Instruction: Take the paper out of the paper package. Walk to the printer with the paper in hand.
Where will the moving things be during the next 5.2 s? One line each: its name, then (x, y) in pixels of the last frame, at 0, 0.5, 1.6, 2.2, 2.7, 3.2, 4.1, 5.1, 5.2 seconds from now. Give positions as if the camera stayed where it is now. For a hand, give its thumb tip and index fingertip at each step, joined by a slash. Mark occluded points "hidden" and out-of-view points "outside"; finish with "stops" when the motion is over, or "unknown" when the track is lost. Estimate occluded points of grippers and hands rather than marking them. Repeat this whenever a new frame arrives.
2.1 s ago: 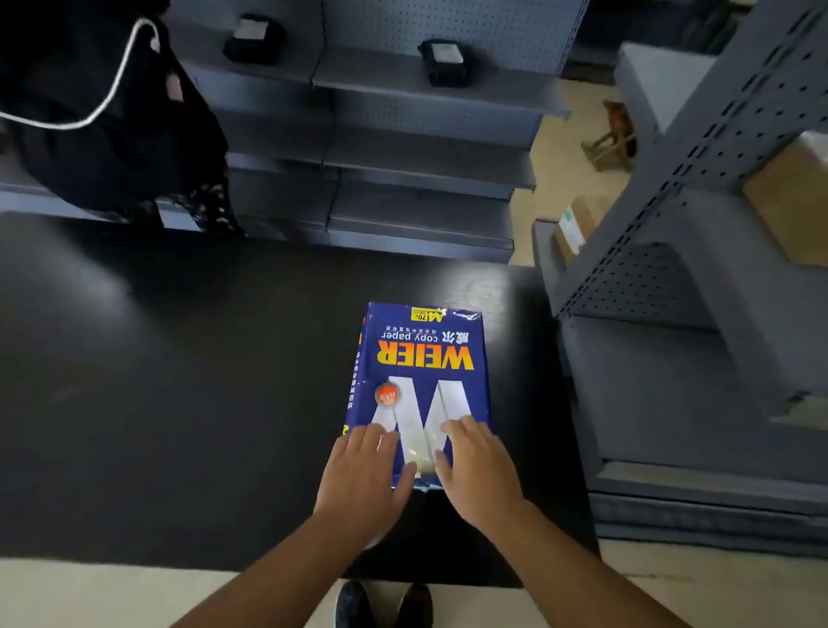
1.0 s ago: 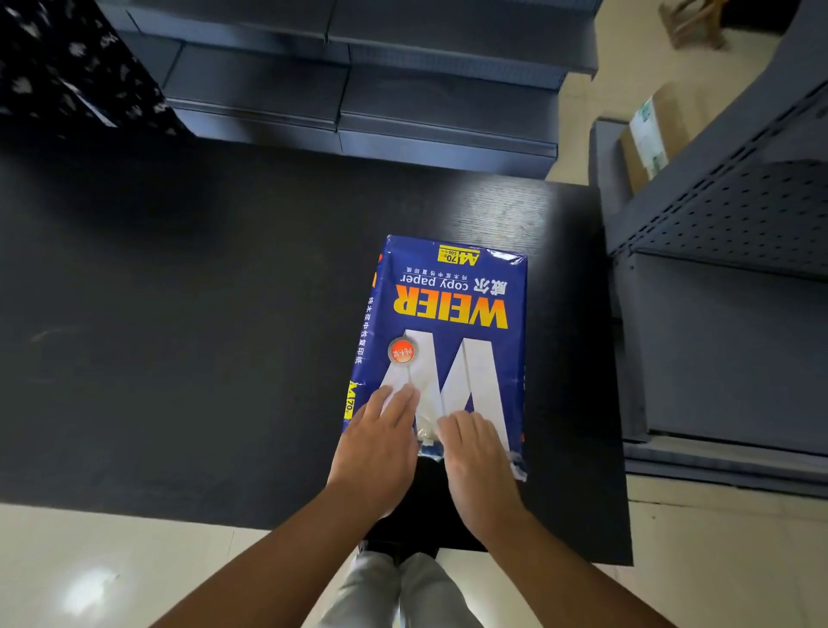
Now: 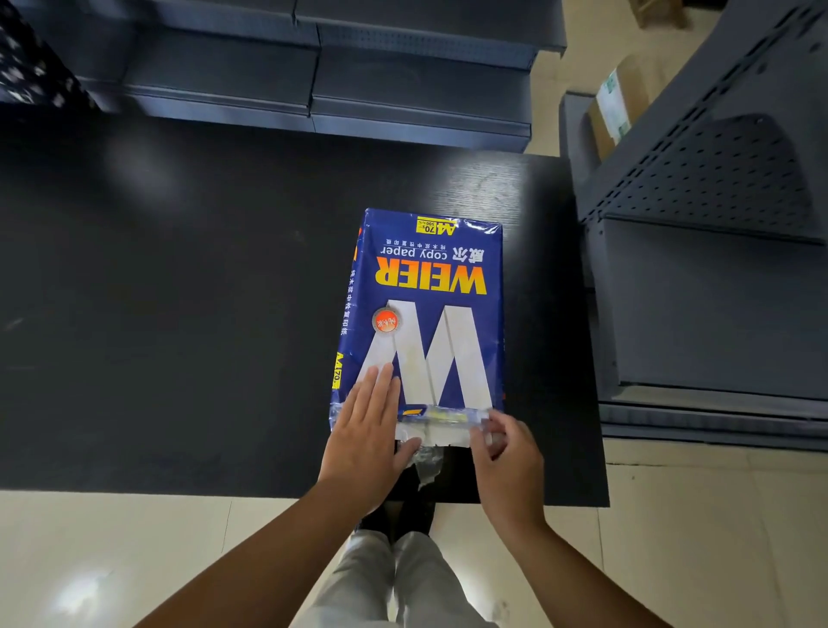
stack of white paper: hidden (439, 435) (425, 458) (424, 517) outside outside hidden hidden hidden
left hand: (420, 438)/(394, 377) (419, 439)/(392, 380) (364, 434)/(342, 406) (358, 523)/(356, 472) outside outside unknown
right hand: (477, 426)/(486, 410) (462, 417)/(479, 412) (485, 488)/(492, 433) (492, 518)/(503, 464) outside/(531, 606) outside outside outside unknown

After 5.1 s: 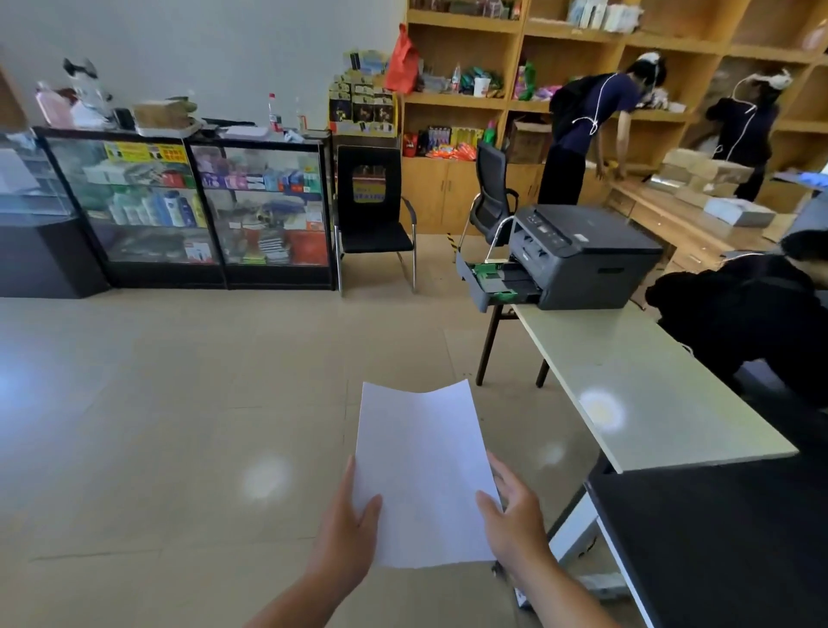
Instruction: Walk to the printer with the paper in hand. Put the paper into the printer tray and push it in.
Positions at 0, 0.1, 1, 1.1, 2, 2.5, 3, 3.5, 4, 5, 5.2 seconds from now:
stack of white paper: (424, 475) (424, 450) (387, 297) (387, 289) (420, 237) (440, 225) (460, 229) (480, 252) (493, 263) (502, 274) (502, 273)
left hand: (378, 497)/(367, 451) (381, 470)/(370, 429) (358, 300)/(352, 278) (360, 292)/(355, 271) (400, 235)/(395, 224) (421, 225)/(421, 215) (446, 218)/(453, 225) (467, 243)/(473, 247) (479, 256)/(489, 254) stops
right hand: (487, 501)/(482, 457) (484, 473)/(478, 430) (419, 306)/(420, 283) (418, 298)/(418, 274) (442, 243)/(444, 231) (449, 230)/(460, 226) (467, 249)/(480, 241) (479, 269)/(492, 272) (489, 277)/(502, 283) (511, 287)/(522, 291) (510, 284)/(522, 290)

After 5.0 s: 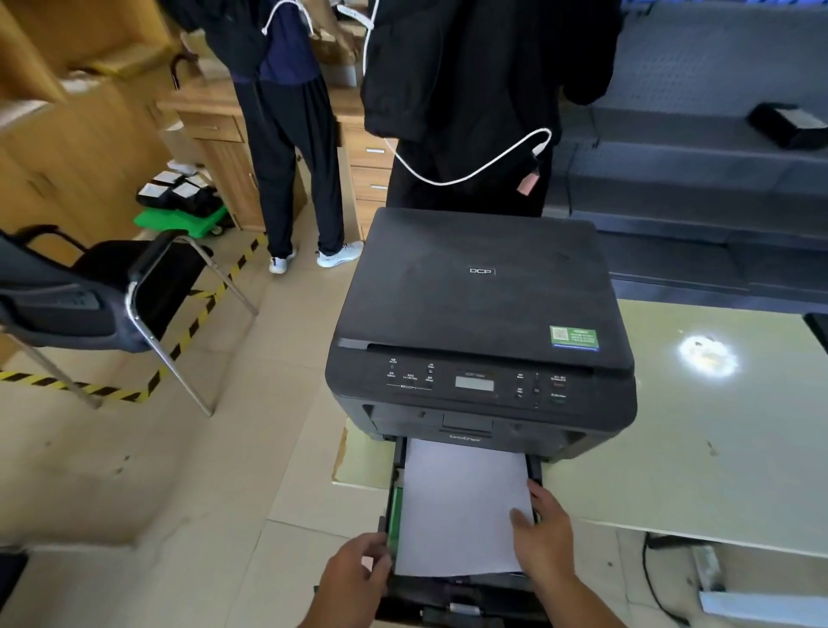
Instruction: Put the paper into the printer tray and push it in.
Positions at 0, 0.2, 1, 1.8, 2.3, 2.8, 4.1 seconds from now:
printer paper tray with green guides: (461, 537) (461, 537) (463, 537) (463, 538) (462, 536) (462, 531) (461, 446)
left hand: (385, 563)/(389, 541) (384, 553)/(390, 531) (396, 527)/(390, 510) (407, 534)/(393, 504) outside outside (447, 502)/(441, 450)
right hand: (520, 515)/(526, 485) (510, 512)/(521, 485) (539, 548)/(537, 546) (537, 542)/(534, 546) outside outside (486, 505)/(483, 446)

